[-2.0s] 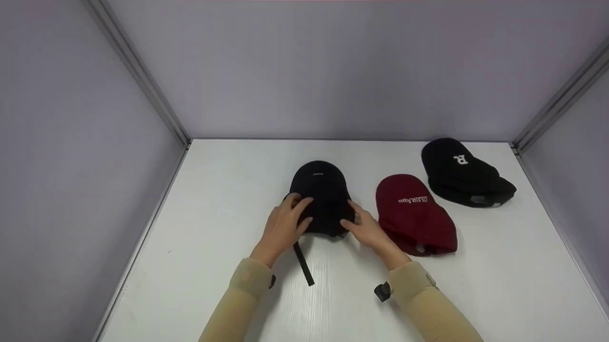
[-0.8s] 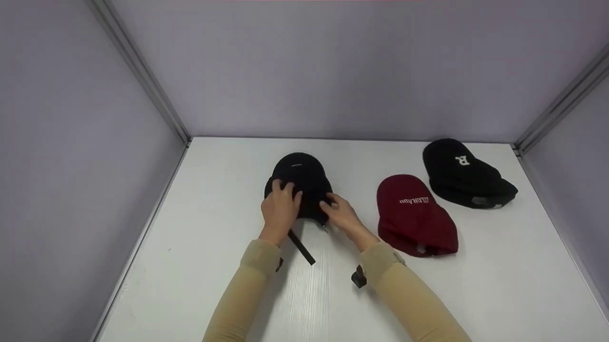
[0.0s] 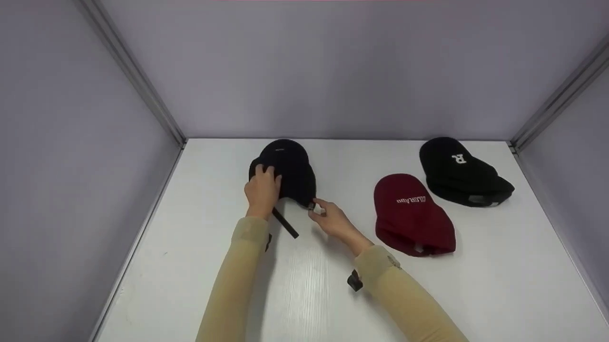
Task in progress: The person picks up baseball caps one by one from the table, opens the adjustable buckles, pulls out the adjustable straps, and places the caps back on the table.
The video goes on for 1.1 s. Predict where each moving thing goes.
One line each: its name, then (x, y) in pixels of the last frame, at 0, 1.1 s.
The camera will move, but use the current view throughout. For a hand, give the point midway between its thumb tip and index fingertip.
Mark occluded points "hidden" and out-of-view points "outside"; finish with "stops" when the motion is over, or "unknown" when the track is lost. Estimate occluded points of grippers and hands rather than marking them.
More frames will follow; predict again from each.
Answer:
right hand: (310, 205) (342, 202)

